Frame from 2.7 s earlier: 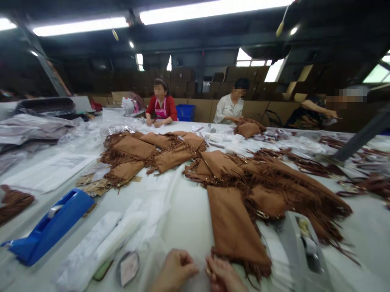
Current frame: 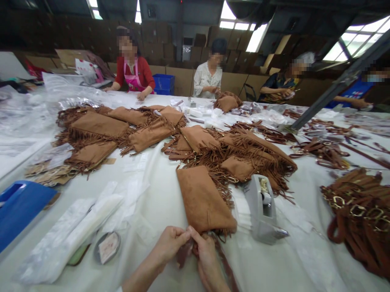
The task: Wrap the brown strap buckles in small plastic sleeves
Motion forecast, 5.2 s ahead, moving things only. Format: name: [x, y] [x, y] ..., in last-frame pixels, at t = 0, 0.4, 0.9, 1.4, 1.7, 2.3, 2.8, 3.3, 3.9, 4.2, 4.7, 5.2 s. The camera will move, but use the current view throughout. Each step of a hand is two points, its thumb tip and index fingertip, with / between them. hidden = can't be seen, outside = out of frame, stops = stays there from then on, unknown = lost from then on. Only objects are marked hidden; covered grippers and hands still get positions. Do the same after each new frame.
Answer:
small clear plastic sleeve: [183, 251] [182, 246] [181, 239] [183, 236] [183, 237] [183, 238] [184, 240] [182, 243] [176, 245] [175, 245] [176, 241] [180, 240]
left hand: [193, 229]/[191, 248] [189, 227]/[186, 238] [184, 228]/[184, 231] [185, 235]/[189, 233] [185, 237]/[191, 238] [187, 235]/[183, 245] [187, 238]/[182, 247] [185, 242]/[183, 251] [180, 245]/[183, 246] [180, 244]/[183, 247] [181, 238]/[184, 237] [180, 235]/[182, 240]
right hand: [190, 227]/[190, 236] [193, 227]/[191, 245] [187, 231]/[190, 238] [187, 231]/[189, 234] [189, 231]/[188, 235] [232, 231]/[229, 237] [288, 231]/[285, 233] [265, 249]/[261, 254] [184, 241]/[183, 256] [184, 239]/[183, 256] [182, 238]/[183, 250] [184, 238]/[191, 231]

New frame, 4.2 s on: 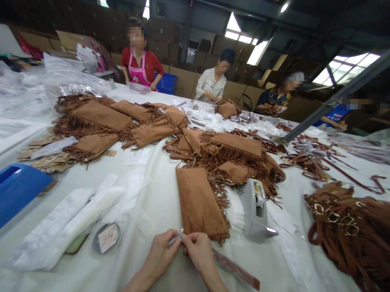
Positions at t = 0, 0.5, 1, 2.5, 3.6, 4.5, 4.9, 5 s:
brown fringed suede pouch with strap: [200, 203] [201, 202] [200, 202] [203, 203] [143, 126] [131, 132] stops
small clear plastic sleeve: [175, 238] [177, 235] [181, 234] [186, 235] hidden hidden hidden hidden
left hand: [181, 238]/[183, 241] [182, 233]/[184, 232] [182, 230]/[183, 234] [184, 236]/[185, 234] [135, 142]/[110, 126] unknown
right hand: [184, 233]/[182, 249] [183, 233]/[183, 243] [186, 232]/[191, 226] [191, 237]/[185, 224] [226, 227]/[225, 221] [242, 171]/[239, 176] [238, 171]/[241, 169] [234, 174]/[238, 169]

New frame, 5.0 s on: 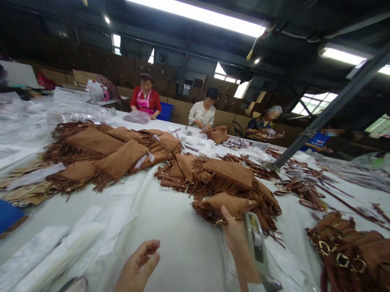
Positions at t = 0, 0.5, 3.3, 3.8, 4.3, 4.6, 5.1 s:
brown fringed suede pouch with strap: [229, 205] [189, 200] hidden hidden [191, 201] stops
long clear plastic sleeve: hidden hidden [77, 236] [80, 270] [123, 284] [146, 289] outside
left hand: [158, 252]/[160, 244] [182, 249]/[181, 221] [72, 232]/[75, 236] [93, 254]/[90, 242] [139, 273]/[136, 252] [146, 291]/[148, 261] outside/[158, 271]
right hand: [222, 206]/[227, 199] [197, 216]/[197, 204] unknown

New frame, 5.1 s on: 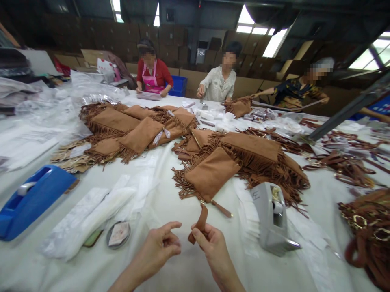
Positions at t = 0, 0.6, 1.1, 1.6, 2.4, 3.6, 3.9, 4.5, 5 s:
brown fringed suede pouch with strap: [212, 173] [212, 172] [212, 173] [213, 172] [212, 172] [206, 187] stops
long clear plastic sleeve: [174, 247] [174, 245] [182, 243] [181, 246] [182, 245] [165, 262] [167, 247] [173, 252] [165, 255]
left hand: [178, 248]/[183, 225] [178, 241]/[180, 223] [185, 238]/[187, 248] [183, 244]/[181, 249] [190, 240]/[190, 248] [183, 230]/[179, 238] [180, 216]/[170, 210] [175, 263]/[180, 259] [174, 240]/[171, 256]
right hand: [193, 226]/[191, 229] [193, 233]/[190, 236] [193, 235]/[191, 237] [201, 222]/[195, 228] [188, 228]/[188, 236] [180, 224]/[181, 232] [174, 235]/[174, 226] [191, 223]/[191, 225] [175, 237]/[174, 247]

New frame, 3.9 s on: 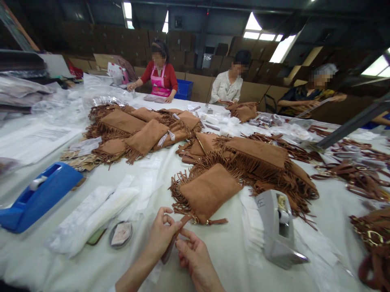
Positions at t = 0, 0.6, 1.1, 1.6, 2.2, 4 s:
brown fringed suede pouch with strap: [210, 191] [212, 190] [211, 192] [210, 191] [211, 192] [207, 202]
long clear plastic sleeve: [168, 251] [175, 256] [166, 259] [160, 259] [169, 255] hidden
left hand: [182, 220]/[173, 213] [177, 267]/[181, 263] [176, 244]/[173, 260] [169, 244]/[165, 269] [181, 233]/[176, 256] unknown
right hand: [176, 238]/[176, 229] [193, 227]/[194, 229] [177, 241]/[176, 251] [188, 218]/[190, 224] [198, 218]/[197, 224] [193, 224]/[193, 233]

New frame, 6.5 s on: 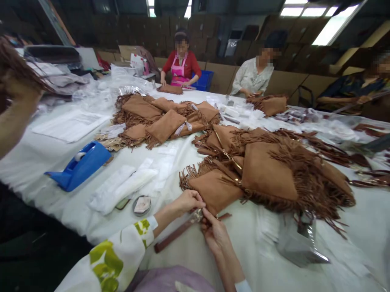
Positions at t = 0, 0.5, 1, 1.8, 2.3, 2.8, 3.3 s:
long clear plastic sleeve: [178, 232] [173, 245] [174, 247] [177, 241] [182, 237] [192, 226] [197, 222]
left hand: [202, 198]/[202, 198] [198, 220]/[197, 230] [199, 222]/[196, 235] [197, 213]/[197, 224] [195, 219]/[192, 230] [196, 217]/[193, 223] [197, 222]/[200, 228]
right hand: [202, 210]/[206, 210] [205, 208]/[208, 213] [200, 213]/[201, 223] [201, 210]/[201, 212] [198, 211]/[198, 213] [198, 212]/[196, 214] [199, 213]/[197, 220]

